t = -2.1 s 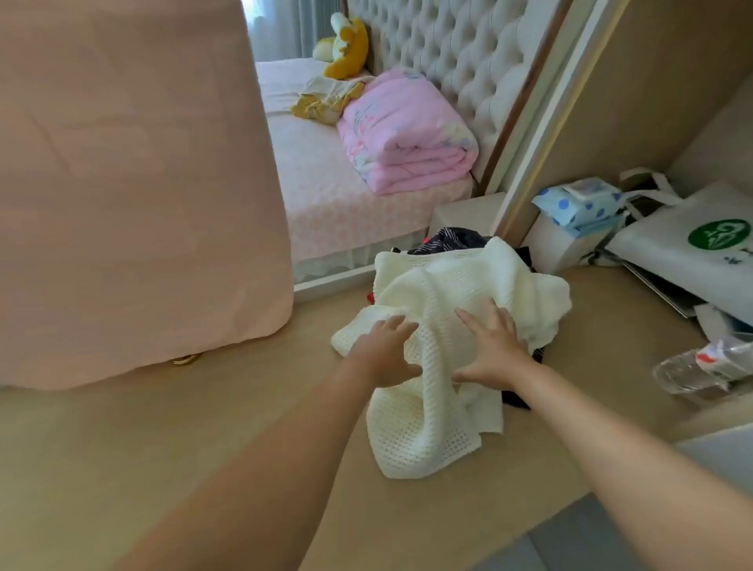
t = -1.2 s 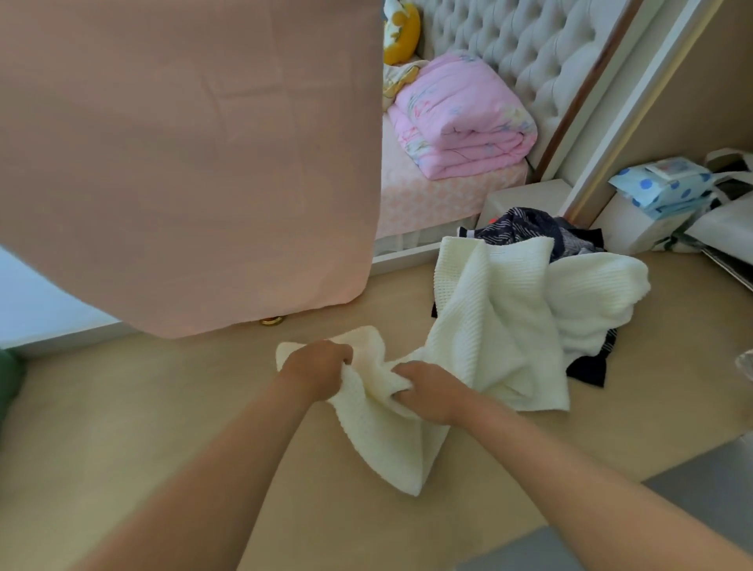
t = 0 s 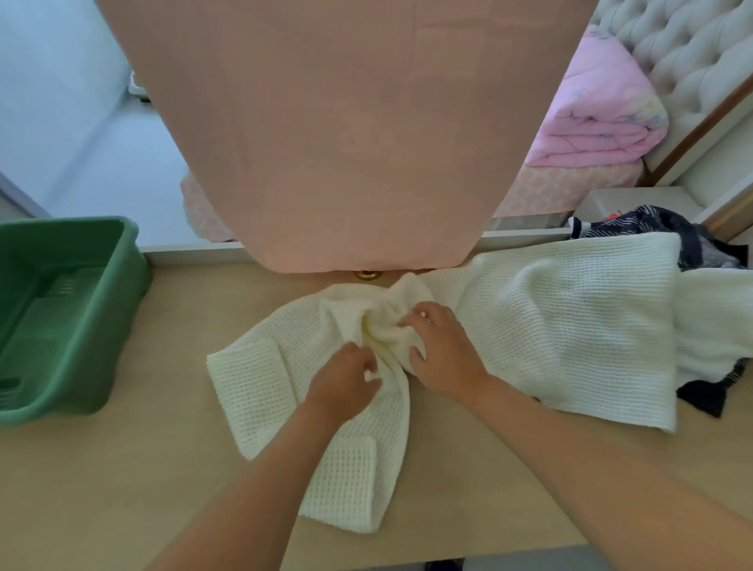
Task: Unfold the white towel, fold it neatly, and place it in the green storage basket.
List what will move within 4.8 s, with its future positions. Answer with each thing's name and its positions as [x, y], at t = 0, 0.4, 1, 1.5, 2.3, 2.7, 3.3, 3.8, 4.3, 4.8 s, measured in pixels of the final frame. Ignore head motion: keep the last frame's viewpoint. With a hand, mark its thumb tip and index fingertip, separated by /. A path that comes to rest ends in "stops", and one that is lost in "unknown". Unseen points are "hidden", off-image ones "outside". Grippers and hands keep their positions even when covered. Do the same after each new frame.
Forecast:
white knitted towel: [471, 324] [428, 344] [400, 329] [374, 423] [404, 397] [399, 389] [388, 378] [474, 360] [523, 318] [537, 311]
left hand: [382, 377]/[374, 364] [296, 428]/[307, 423] [281, 425]/[307, 399] [275, 447]/[279, 450] [314, 337]/[326, 334] [382, 382]/[373, 335] [441, 383]/[441, 334] [579, 385]/[568, 361] [712, 318]/[714, 298] [688, 305]/[708, 274]
right hand: [411, 348]/[401, 322] [393, 426]/[365, 377] [420, 385]/[398, 354] [406, 436]/[397, 438] [439, 330]/[438, 322] [430, 355]/[431, 327] [503, 377]/[507, 349] [645, 384]/[632, 364] [743, 341]/[742, 317] [716, 315]/[713, 293]

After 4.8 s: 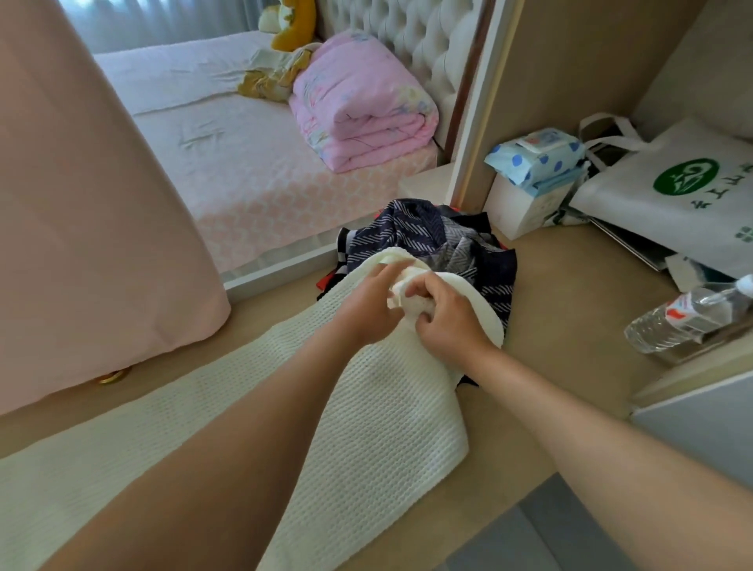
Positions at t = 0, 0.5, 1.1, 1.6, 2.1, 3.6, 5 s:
white knitted towel: [253, 377] [212, 482] [111, 493] [82, 538] outside [145, 556] outside
left hand: [408, 307]/[416, 271] [250, 411]/[270, 405] [219, 389]/[235, 375] [195, 456]/[205, 410] [129, 504]/[150, 499] [306, 560]/[324, 533] outside
right hand: [423, 315]/[408, 296] [358, 387]/[358, 352] [291, 404]/[298, 403] [266, 459]/[277, 398] [244, 508]/[253, 486] [436, 489]/[412, 490] outside

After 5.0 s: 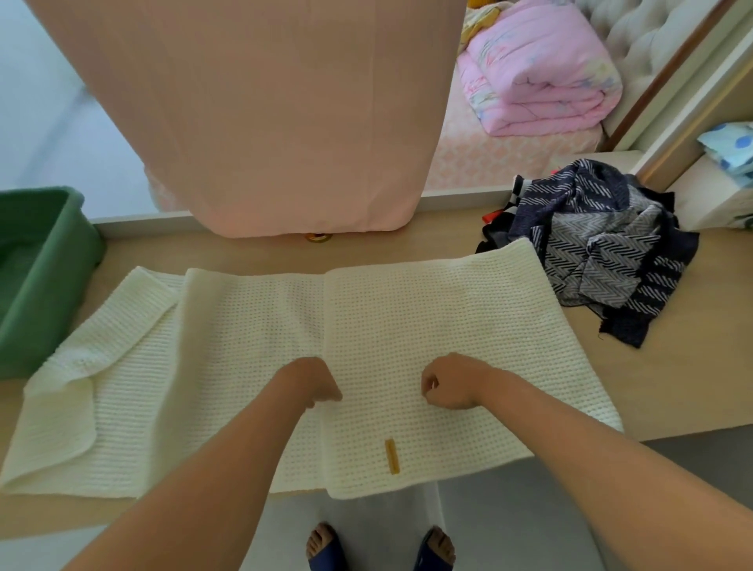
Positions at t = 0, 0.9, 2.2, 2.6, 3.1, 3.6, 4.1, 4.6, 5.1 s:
white knitted towel: [329, 359] [319, 357] [244, 355] [325, 346] [373, 356] [366, 359] [371, 352] [368, 349] [351, 360]
left hand: [336, 397]/[321, 391] [310, 291]/[312, 268] [162, 284]/[151, 298] [240, 264]/[250, 256] [294, 328]/[293, 296] [332, 358]/[324, 339] [322, 355]/[309, 344] [249, 312]/[251, 296] [250, 355]/[259, 343]
right hand: [428, 393]/[424, 396] [335, 299]/[332, 277] [167, 267]/[163, 288] [327, 259]/[323, 227] [358, 289]/[370, 268] [330, 294]/[332, 288] [315, 332]/[311, 307] [314, 348]/[312, 326] [265, 342]/[290, 317]

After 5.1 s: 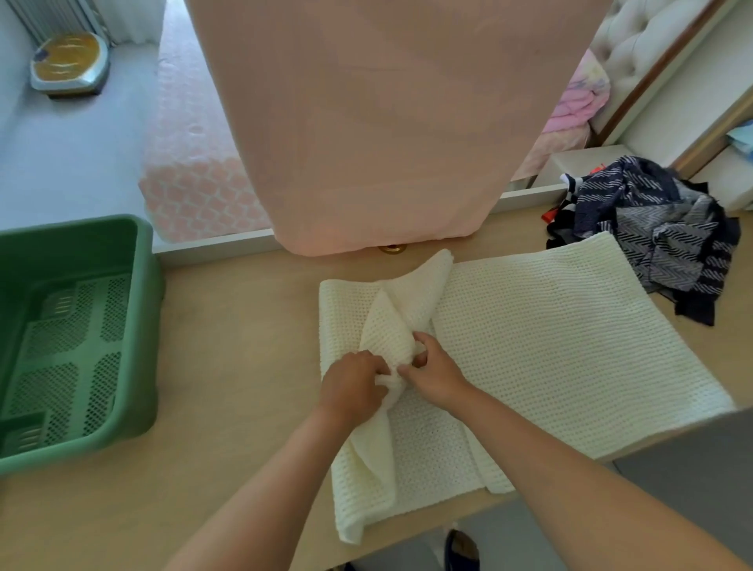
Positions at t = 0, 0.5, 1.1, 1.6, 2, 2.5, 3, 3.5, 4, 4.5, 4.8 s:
white knitted towel: [500, 371] [530, 373] [522, 373] [514, 363] [524, 364] [537, 360] [546, 369] [511, 367] [494, 347] [514, 353] [522, 352]
left hand: [386, 380]/[388, 366] [494, 374]/[485, 354] [454, 352]/[455, 328] [468, 316]/[457, 280] [495, 343]/[484, 315] [538, 430]/[532, 407] [583, 433]/[568, 424] [419, 303]/[423, 290] [347, 276]/[348, 274] [376, 331]/[359, 306] [349, 375]/[322, 350]
right hand: [397, 363]/[409, 334] [537, 359]/[534, 357] [494, 316]/[495, 300] [556, 268]/[555, 266] [560, 341]/[571, 335] [600, 351]/[606, 330] [612, 421]/[588, 420] [509, 292]/[490, 291] [479, 260]/[470, 257] [441, 330]/[429, 299] [447, 367]/[433, 327]

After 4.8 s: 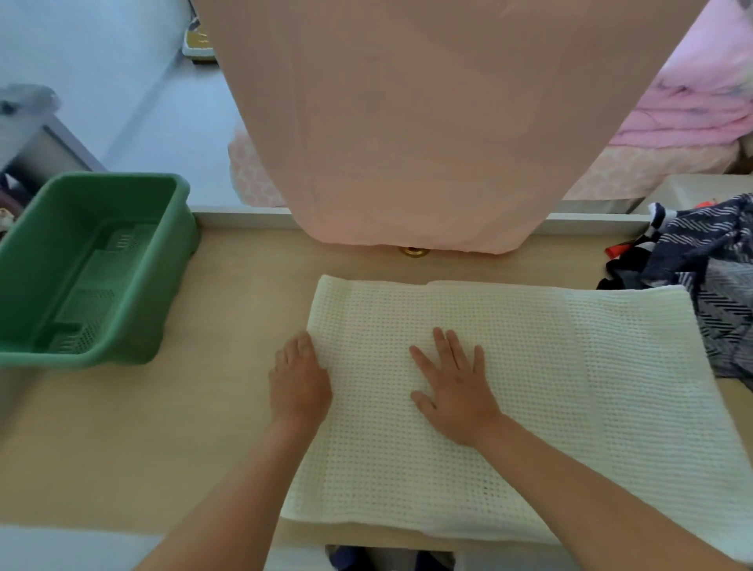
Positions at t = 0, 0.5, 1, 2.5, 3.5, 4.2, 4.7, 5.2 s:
white knitted towel: [506, 400] [412, 401] [436, 415] [462, 413] [477, 440] [599, 423] [601, 419] [575, 431]
left hand: [318, 367]/[301, 335] [228, 355]/[230, 357] [338, 353]/[364, 327] [360, 413]/[357, 376] [469, 422]/[479, 354] [583, 400]/[586, 361] [585, 414]/[582, 367] [561, 393]/[556, 360]
right hand: [414, 390]/[417, 344] [297, 406]/[305, 358] [385, 341]/[372, 338] [429, 446]/[442, 394] [480, 363]/[490, 346] [678, 388]/[673, 354] [646, 401]/[645, 381] [628, 412]/[626, 366]

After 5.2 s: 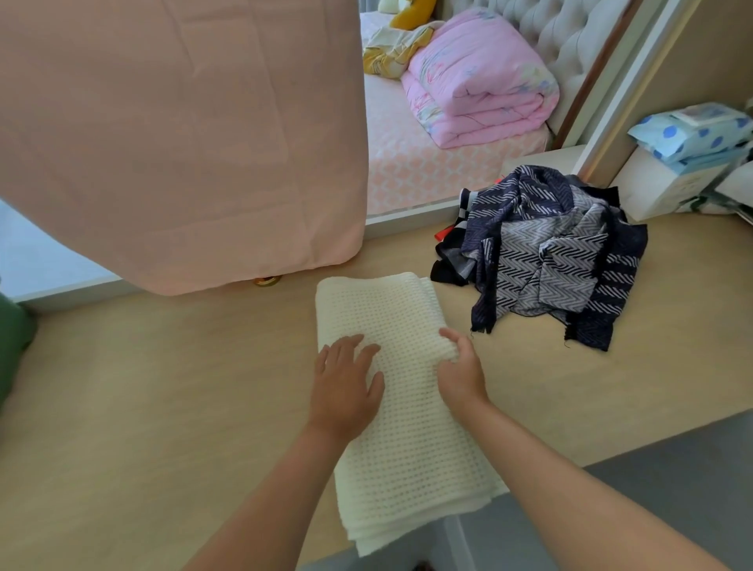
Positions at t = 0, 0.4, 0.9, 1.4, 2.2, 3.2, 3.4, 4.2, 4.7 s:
white knitted towel: [406, 400] [406, 401] [401, 399] [396, 390] [395, 419] [368, 387] [357, 383] [354, 384] [339, 397]
left hand: [381, 371]/[377, 342] [397, 409]/[388, 359] [376, 489]/[385, 436] [371, 491]/[372, 455] outside/[380, 483] [308, 380]/[299, 369] [337, 379]/[350, 361] [317, 438]/[325, 376] [294, 370]/[297, 359]
right hand: [448, 369]/[439, 330] [426, 397]/[411, 360] [439, 531]/[418, 443] [461, 470]/[435, 440] [486, 522]/[429, 466] [410, 412]/[383, 370] [387, 391]/[365, 359] [385, 427]/[377, 371] [360, 342]/[367, 326]

